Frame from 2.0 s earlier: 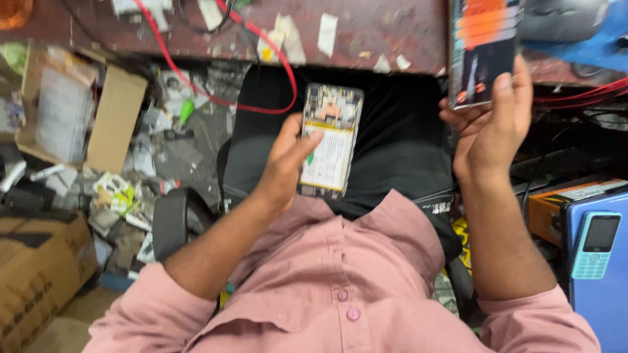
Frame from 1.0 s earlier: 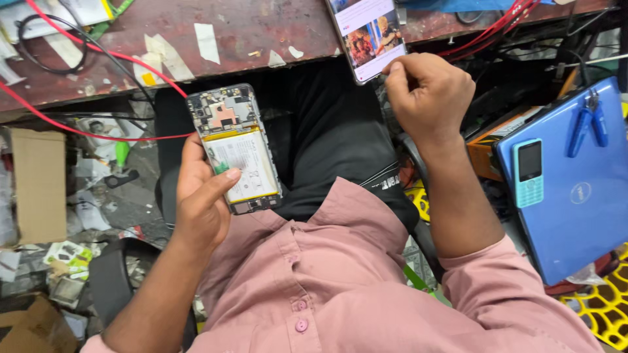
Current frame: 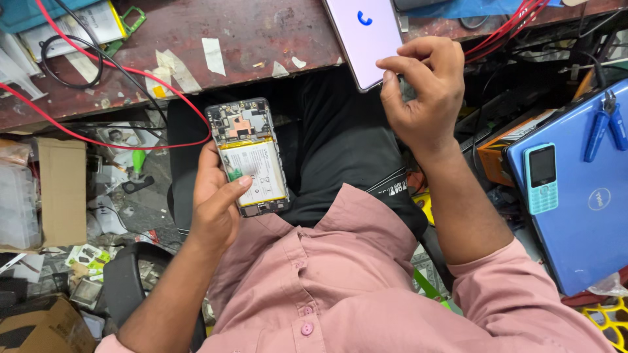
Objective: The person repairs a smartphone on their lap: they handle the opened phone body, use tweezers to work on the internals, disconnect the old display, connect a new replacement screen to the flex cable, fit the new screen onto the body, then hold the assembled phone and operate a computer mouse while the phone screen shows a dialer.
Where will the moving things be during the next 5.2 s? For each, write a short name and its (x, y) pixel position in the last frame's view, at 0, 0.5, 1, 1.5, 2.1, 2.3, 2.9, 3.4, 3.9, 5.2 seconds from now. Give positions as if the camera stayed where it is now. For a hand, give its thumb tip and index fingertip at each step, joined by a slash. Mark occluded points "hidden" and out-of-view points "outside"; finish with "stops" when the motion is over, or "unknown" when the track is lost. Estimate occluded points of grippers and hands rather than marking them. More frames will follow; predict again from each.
opened phone body: (247, 157) (253, 159) (250, 159) (257, 168) (258, 167) (261, 168) (263, 168) (262, 168) (262, 167) (277, 155)
white phone battery with yellow edge: (253, 173) (258, 173) (254, 173) (260, 183) (263, 180) (265, 181) (267, 181) (267, 181) (266, 181) (281, 168)
left hand: (246, 181)/(236, 136) (251, 180)/(241, 138) (246, 179)/(238, 138) (255, 194)/(247, 148) (258, 194)/(248, 148) (260, 195)/(251, 149) (261, 197)/(252, 148) (261, 196)/(253, 149) (260, 196)/(252, 150) (273, 183)/(265, 130)
right hand: (388, 73)/(384, 69) (373, 70)/(413, 2) (371, 56)/outside (410, 7)/outside (389, 34)/outside (385, 40)/outside (387, 23)/outside (402, 25)/outside (407, 25)/outside (404, 71)/(420, 21)

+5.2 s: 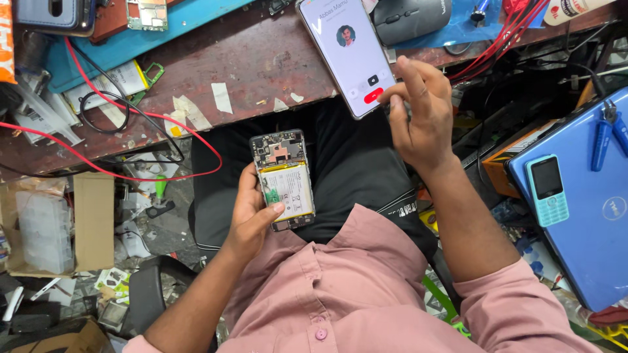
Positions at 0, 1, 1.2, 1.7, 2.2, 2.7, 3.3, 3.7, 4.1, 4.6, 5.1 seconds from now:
opened phone body: (283, 180) (290, 184) (285, 186) (284, 188) (279, 178) (293, 182) (294, 172) (291, 170) (284, 195) (276, 206) (282, 198)
white phone battery with yellow edge: (286, 192) (295, 197) (291, 198) (289, 200) (284, 192) (297, 196) (292, 202) (289, 205) (286, 209) (277, 219) (286, 212)
left hand: (280, 207)/(271, 158) (285, 214)/(280, 164) (281, 217)/(275, 166) (280, 219)/(273, 167) (279, 211)/(262, 161) (294, 207)/(277, 164) (298, 208)/(280, 170) (294, 205)/(278, 170) (273, 200)/(271, 170) (279, 200)/(272, 182) (276, 198)/(269, 178)
right hand: (396, 97)/(403, 55) (351, 109)/(356, 73) (364, 88)/(372, 59) (380, 83)/(383, 58) (302, 172)/(305, 152) (296, 176)/(300, 172) (296, 188)/(297, 186) (292, 189)/(293, 189) (305, 168)/(308, 165) unknown

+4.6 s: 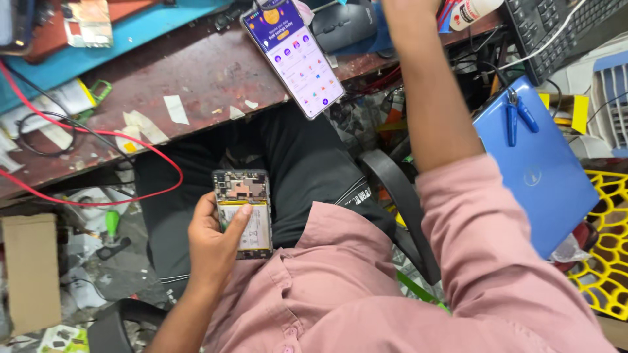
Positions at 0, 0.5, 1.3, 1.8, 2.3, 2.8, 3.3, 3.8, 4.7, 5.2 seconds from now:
opened phone body: (243, 214) (245, 206) (254, 205) (251, 205) (249, 205) (241, 204) (239, 205) (237, 208) (213, 211) (213, 214)
curved metal tweezers: hidden hidden (313, 189) (315, 195) (313, 174) (326, 177) (325, 182) (319, 151) (240, 85) (240, 85)
white phone battery with yellow edge: (246, 227) (258, 217) (273, 218) (271, 218) (268, 216) (262, 215) (258, 219) (255, 222) (242, 217) (236, 213)
left hand: (246, 207)/(236, 191) (243, 205)/(233, 187) (251, 207)/(240, 182) (250, 208)/(238, 184) (247, 208)/(238, 182) (235, 208)/(229, 182) (232, 207)/(227, 181) (233, 207)/(228, 185) (177, 205)/(221, 176) (185, 227)/(217, 188)

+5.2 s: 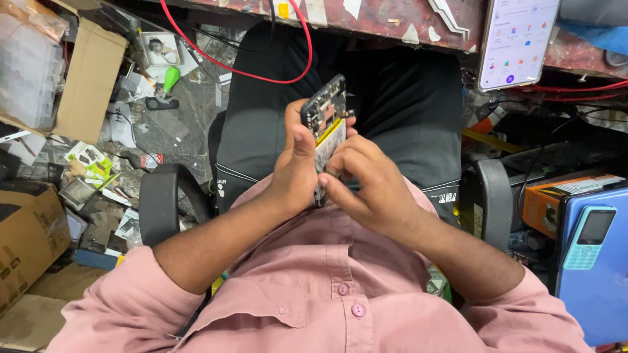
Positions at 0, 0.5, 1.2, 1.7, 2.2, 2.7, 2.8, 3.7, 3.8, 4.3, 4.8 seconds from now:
opened phone body: (327, 137) (311, 129) (313, 137) (306, 139) (307, 146) (289, 114) (289, 147) outside stops
white phone battery with yellow edge: (331, 145) (344, 145) outside stops
orange and white Mercury packet: hidden hidden hidden outside outside outside (305, 10) (386, 141) (383, 153) (342, 146) (315, 159)
left hand: (292, 134)/(327, 108) (258, 101)/(330, 102) (302, 146)/(320, 84) (299, 143)/(311, 83) (297, 136)/(300, 100) (281, 104)/(274, 43) (291, 87)/(281, 26) outside (301, 70)/(382, 42) (364, 200)/(337, 112) (372, 178)/(392, 138)
right hand: (323, 181)/(335, 173) (367, 149)/(379, 144) (376, 159)/(347, 147) (365, 352)/(367, 339) outside (336, 22)/outside (380, 101)/(371, 80) (429, 206)/(429, 203) (423, 212)/(416, 213) (397, 180)/(405, 172) (377, 190)/(373, 174)

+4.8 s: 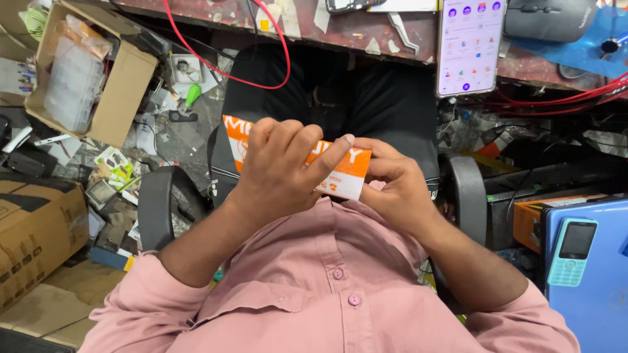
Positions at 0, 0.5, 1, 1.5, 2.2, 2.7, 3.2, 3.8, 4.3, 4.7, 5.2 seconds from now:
opened phone body: (353, 4) (353, 4) (353, 4) (353, 4) (298, 20) (304, 136) (305, 137) (317, 140) (351, 156) (361, 163) (359, 169)
orange and white Mercury packet: (299, 159) (275, 142) hidden hidden hidden hidden hidden hidden hidden hidden hidden
replacement phone screen: hidden (373, 136) (473, 111) (419, 166) (392, 167) (399, 149) (398, 147) (410, 148) (421, 148) (401, 155) (373, 164)
left hand: (339, 169)/(349, 130) (316, 144)/(327, 101) unknown
right hand: (346, 183)/(343, 169) (398, 138)/(401, 122) (519, 112)/(510, 90) (467, 119)/(408, 99) (431, 147)/(345, 151) (404, 176)/(403, 112) (397, 186)/(403, 114) (409, 191)/(413, 117) (416, 199)/(426, 123) (394, 210)/(409, 131) (372, 215)/(382, 147)

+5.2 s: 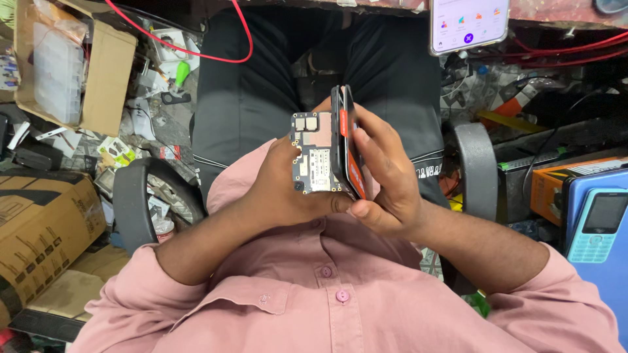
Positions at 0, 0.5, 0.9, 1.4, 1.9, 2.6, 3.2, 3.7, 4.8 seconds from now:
opened phone body: (339, 152) (334, 152) (318, 154) (256, 153) (290, 117) (302, 125) (334, 120) (326, 121) (308, 149)
replacement phone screen: (353, 147) (346, 148) (334, 148) (275, 126) (298, 111) (259, 64) (330, 59) (333, 64) (302, 93)
left hand: (358, 212)/(340, 111) (354, 215)/(348, 130) (349, 207)/(336, 112) (282, 174)/(259, 47) (327, 152)/(272, 60) (229, 76)/(261, 70) (291, 131)/(255, 106) (303, 144)/(284, 139) (274, 112)/(284, 98)
right hand: (354, 206)/(358, 128) (362, 206)/(347, 129) (353, 223)/(334, 132) (354, 177)/(351, 166) (340, 153)/(337, 131) (332, 183)/(322, 145) (326, 181)/(326, 142) (328, 176)/(331, 142) (319, 201)/(315, 163)

